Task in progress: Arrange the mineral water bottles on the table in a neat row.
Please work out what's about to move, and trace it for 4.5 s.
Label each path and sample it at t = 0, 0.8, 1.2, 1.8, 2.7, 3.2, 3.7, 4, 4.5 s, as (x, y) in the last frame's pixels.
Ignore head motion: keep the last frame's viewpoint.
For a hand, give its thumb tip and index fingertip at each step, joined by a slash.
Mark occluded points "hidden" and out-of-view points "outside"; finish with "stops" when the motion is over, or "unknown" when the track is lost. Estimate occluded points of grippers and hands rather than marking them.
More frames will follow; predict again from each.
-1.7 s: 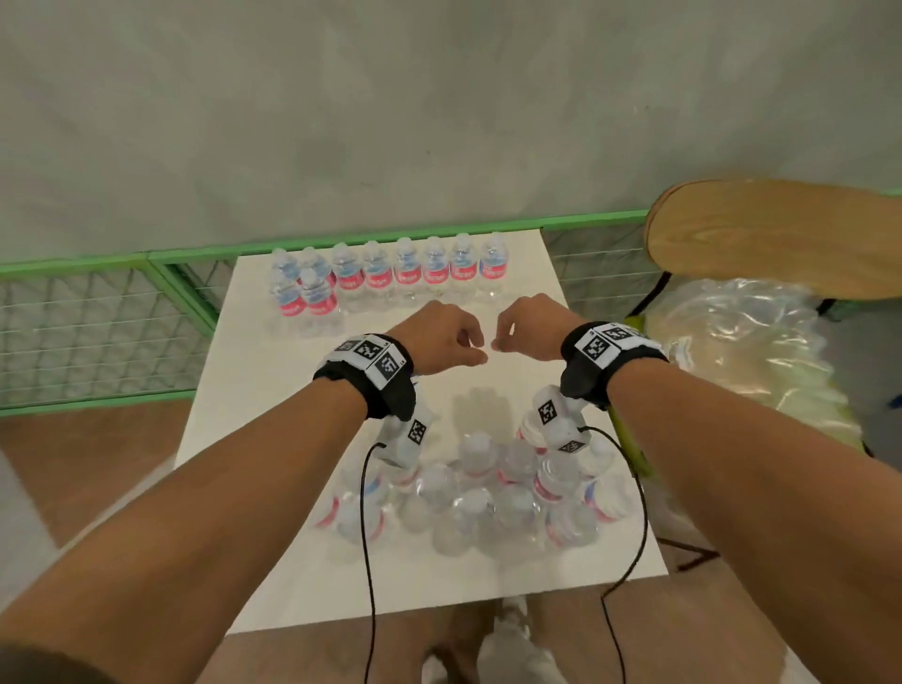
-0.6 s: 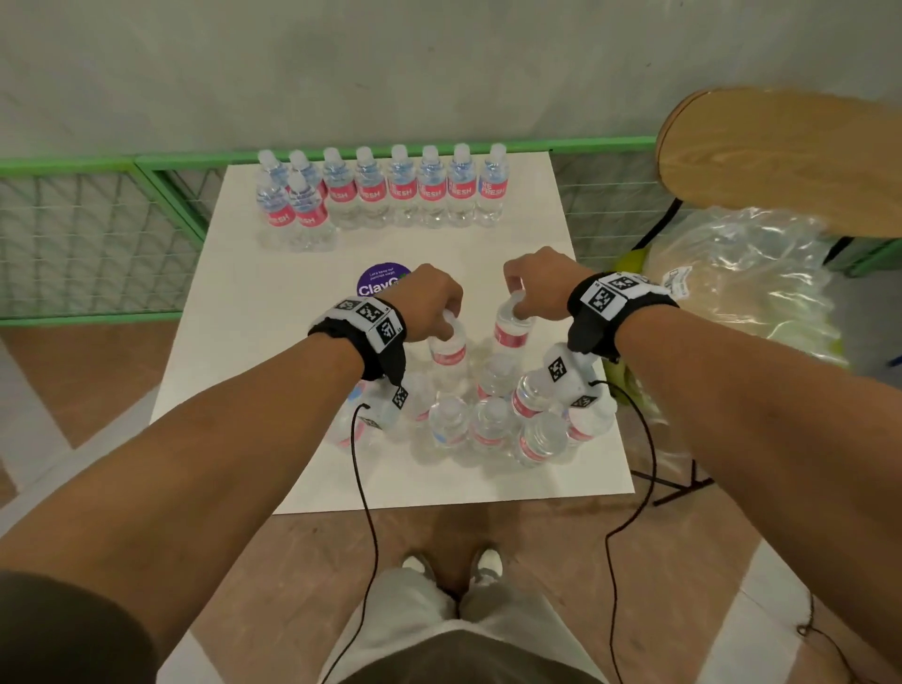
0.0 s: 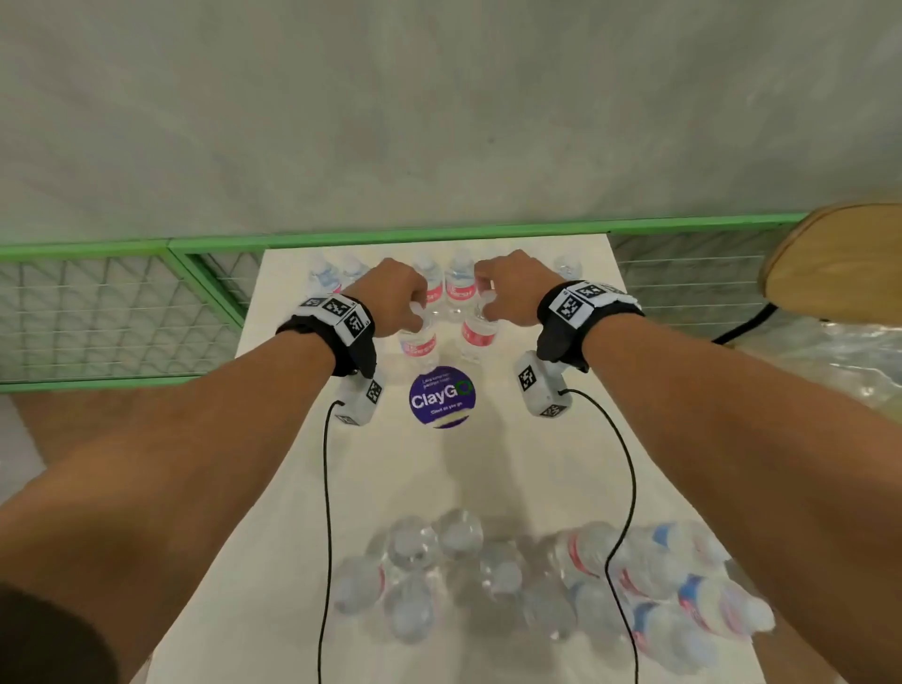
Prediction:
water bottle with pink label: (419, 340) (400, 320) stops
water bottle with pink label: (478, 333) (432, 321) (427, 320) (426, 316) (432, 322) stops
water bottle with pink label: (411, 543) (411, 543) (411, 543) (411, 543) (411, 543) (411, 543) (413, 551) (415, 542) (450, 362)
water bottle with pink label: (459, 533) (459, 533) (459, 533) (459, 533) (459, 533) (459, 533) (456, 550) (461, 538) (505, 356)
left hand: (415, 320)/(416, 312) (402, 301)/(403, 283) (392, 294)/(393, 280) (389, 296)/(389, 285) (412, 301)/(402, 284) (431, 503)/(418, 466) (410, 557)/(412, 537) (415, 540)/(415, 524) (449, 337)/(454, 332)
right hand: (487, 309)/(488, 291) (425, 299)/(429, 277) (425, 294)/(428, 280) (426, 290)/(426, 279) (437, 308)/(448, 294) (455, 511)/(457, 479) (464, 557)/(457, 533) (467, 543)/(462, 516) (511, 348)/(509, 331)

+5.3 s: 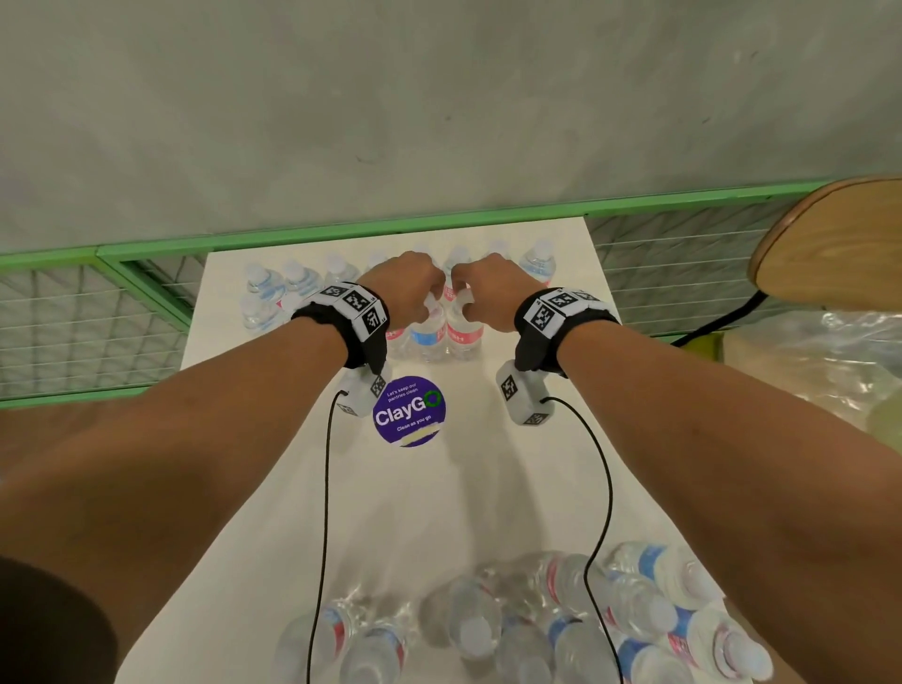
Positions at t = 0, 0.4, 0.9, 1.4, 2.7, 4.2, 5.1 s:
water bottle with pink label: (474, 618) (474, 618) (474, 618) (474, 618) (474, 618) (472, 556) (506, 330)
water bottle with pink label: (569, 581) (569, 581) (569, 581) (569, 581) (569, 581) (577, 527) (549, 332)
left hand: (424, 311)/(434, 293) (424, 304)/(436, 289) (432, 299)/(431, 280) (419, 297)/(432, 287) (442, 296)/(436, 253) (473, 560)/(473, 533) (506, 312)/(510, 294)
right hand: (467, 305)/(461, 287) (468, 300)/(459, 282) (469, 296)/(467, 281) (475, 296)/(460, 280) (490, 291)/(506, 267) (595, 534)/(597, 501) (560, 311)/(561, 290)

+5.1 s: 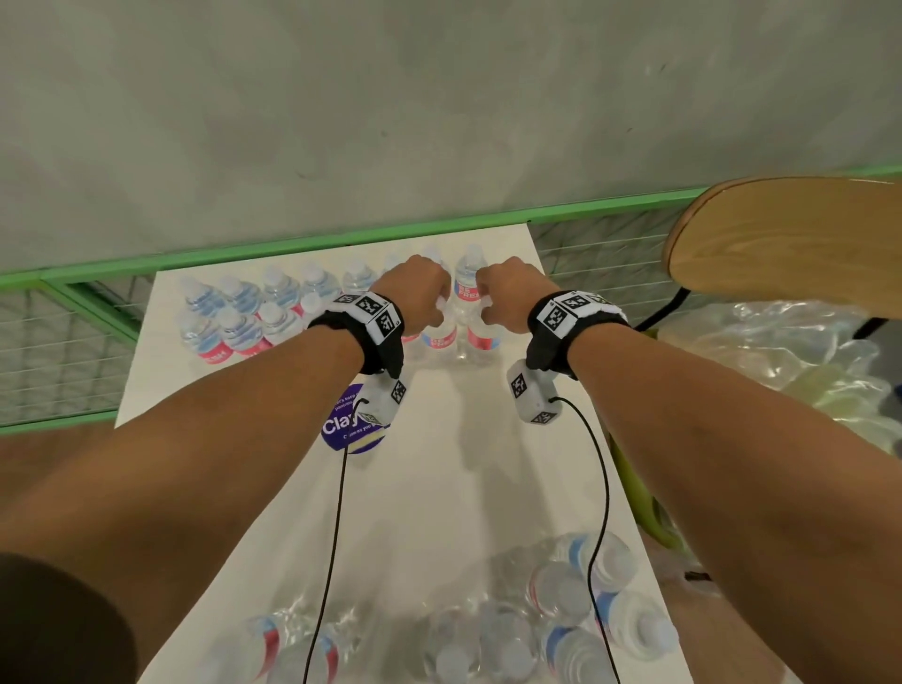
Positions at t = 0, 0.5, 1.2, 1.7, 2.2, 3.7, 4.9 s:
water bottle with pink label: (482, 333) (474, 321) (475, 319) (475, 317) (476, 315) (489, 341) (489, 341)
water bottle with pink label: (558, 592) (558, 592) (558, 592) (558, 592) (558, 592) (558, 592) (469, 470)
water bottle with pink label: (599, 560) (599, 560) (599, 560) (599, 560) (599, 560) (599, 560) (534, 447)
left hand: (436, 316)/(440, 299) (435, 305)/(441, 291) (447, 299)/(438, 279) (440, 301)/(440, 283) (440, 299)/(440, 283) (571, 533)/(553, 490) (476, 460)/(468, 437)
right hand: (487, 312)/(489, 292) (479, 297)/(478, 282) (473, 291)/(488, 273) (475, 293)/(478, 273) (479, 288)/(474, 275) (579, 499)/(585, 478) (548, 436)/(553, 416)

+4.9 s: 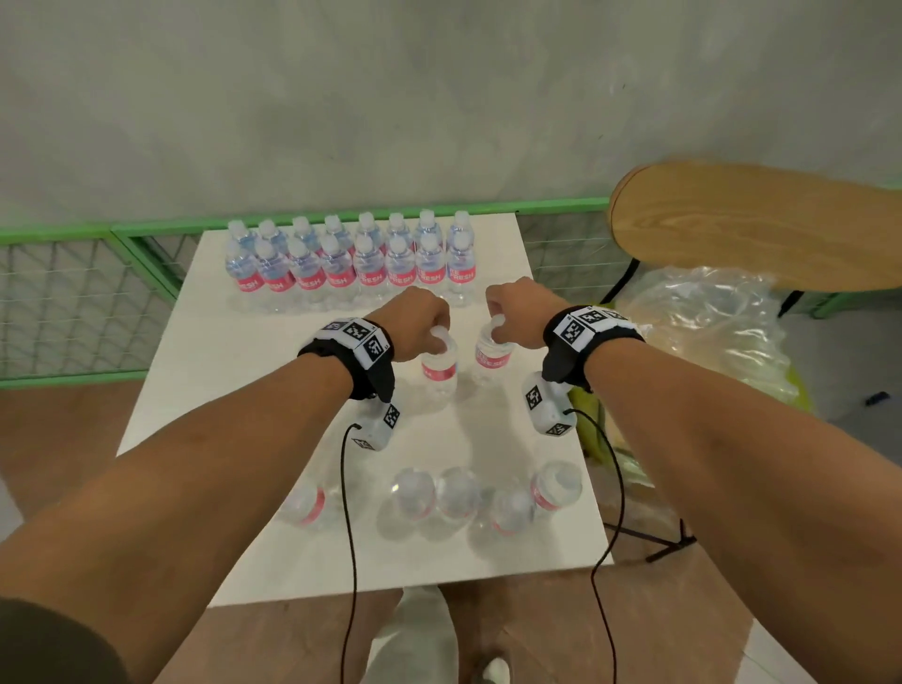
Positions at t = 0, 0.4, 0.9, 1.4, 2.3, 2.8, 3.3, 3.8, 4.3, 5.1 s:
water bottle with pink label: (440, 364) (423, 299) (431, 293) (429, 291) (431, 291) (431, 289) (430, 290) (426, 297) stops
water bottle with pink label: (492, 351) (462, 293) stops
left hand: (443, 345)/(439, 330) (424, 280)/(421, 269) (435, 273)/(431, 262) (433, 273)/(432, 261) (438, 278)/(425, 265) (439, 277)/(423, 266) (439, 276)/(426, 261) (459, 263)/(439, 233) (543, 456)/(519, 425) (527, 494)/(519, 479)
right hand: (499, 333)/(503, 317) (464, 275)/(468, 259) (466, 270)/(467, 256) (464, 271)/(470, 257) (460, 273)/(466, 258) (459, 270)/(465, 257) (458, 272)/(465, 258) (478, 274)/(486, 250) (539, 452)/(540, 425) (557, 467)/(559, 444)

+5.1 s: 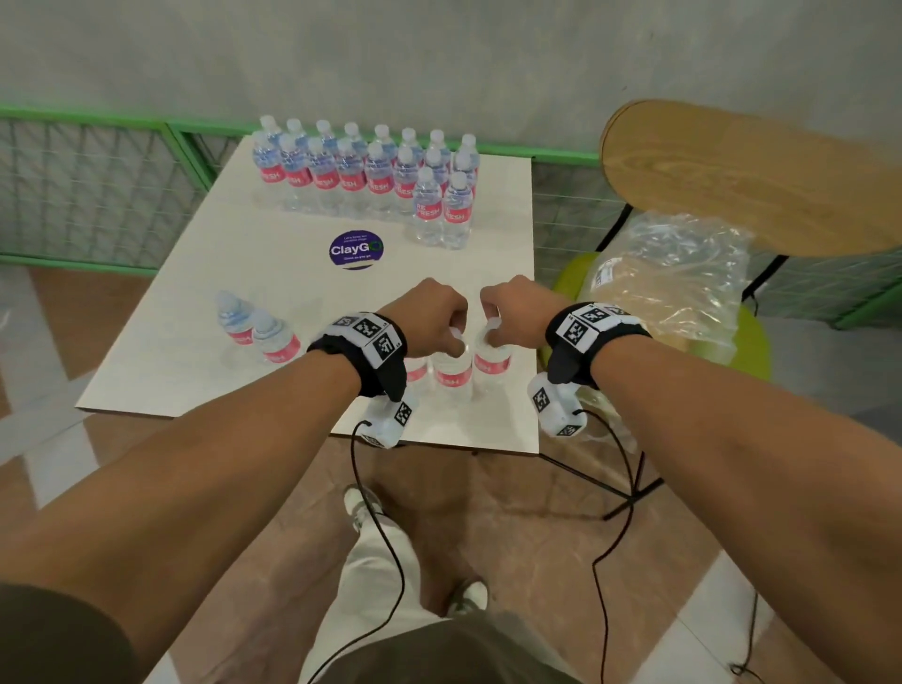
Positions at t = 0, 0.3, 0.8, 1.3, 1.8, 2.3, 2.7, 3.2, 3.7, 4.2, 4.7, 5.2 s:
water bottle with pink label: (451, 369) (416, 270) (352, 208) (367, 203) stops
water bottle with pink label: (492, 357) (460, 274) (391, 198) (394, 201) stops
left hand: (456, 347)/(453, 335) (413, 234)/(407, 223) (348, 174)/(343, 164) (367, 177)/(363, 166) (375, 172)/(371, 163) (370, 177)/(371, 165) (371, 177)/(368, 166) (371, 176)/(366, 165) (370, 177)/(366, 160) (363, 188)/(358, 166) (372, 341)/(377, 316) (360, 339)/(366, 325)
right hand: (491, 337)/(496, 319) (455, 246)/(466, 231) (384, 172)/(394, 160) (388, 177)/(392, 163) (392, 176)/(396, 163) (389, 173)/(406, 165) (394, 174)/(404, 170) (397, 174)/(403, 169) (394, 174)/(402, 164) (394, 190)/(402, 180) (396, 344)/(403, 323) (399, 341)/(403, 323)

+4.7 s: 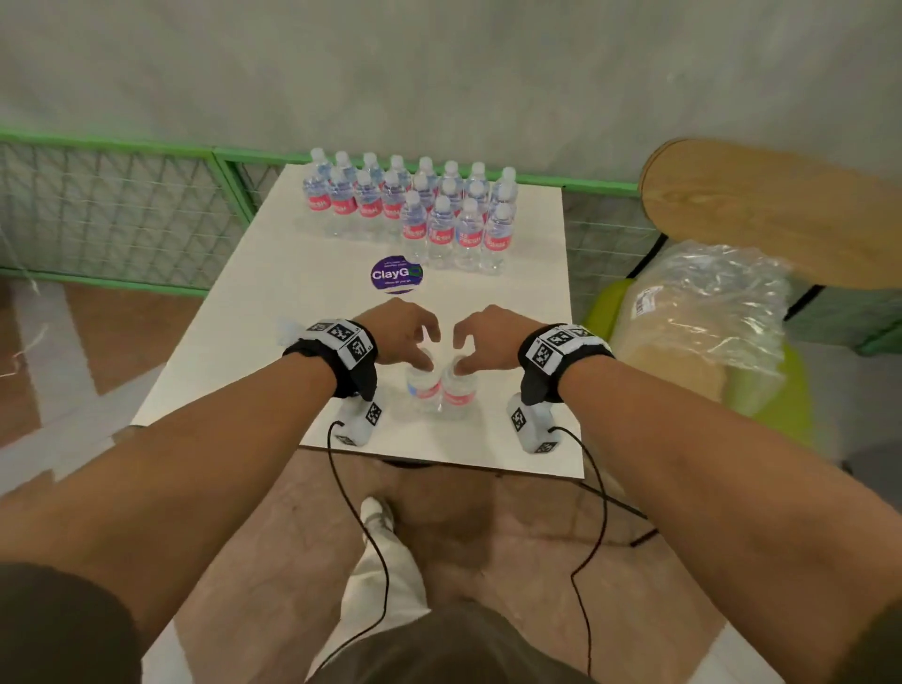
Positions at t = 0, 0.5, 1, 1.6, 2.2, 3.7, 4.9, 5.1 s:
water bottle with pink label: (423, 381) (420, 382) (373, 277) (357, 219) (355, 213) (350, 205) (303, 209) (303, 209)
water bottle with pink label: (458, 386) (455, 385) (408, 277) (380, 220) (378, 215) (371, 202) (325, 211) (325, 211)
left hand: (432, 366)/(434, 342) (417, 364)/(422, 351) (369, 253)/(374, 241) (355, 202)/(363, 192) (354, 196)/(364, 187) (356, 200)/(354, 189) (298, 326)/(308, 306) (287, 343)/(300, 322)
right hand: (455, 370)/(458, 348) (456, 366)/(458, 349) (410, 253)/(415, 241) (380, 200)/(385, 191) (380, 196)/(382, 186) (380, 192)/(385, 187) (295, 333)/(325, 319) (302, 354)/(318, 334)

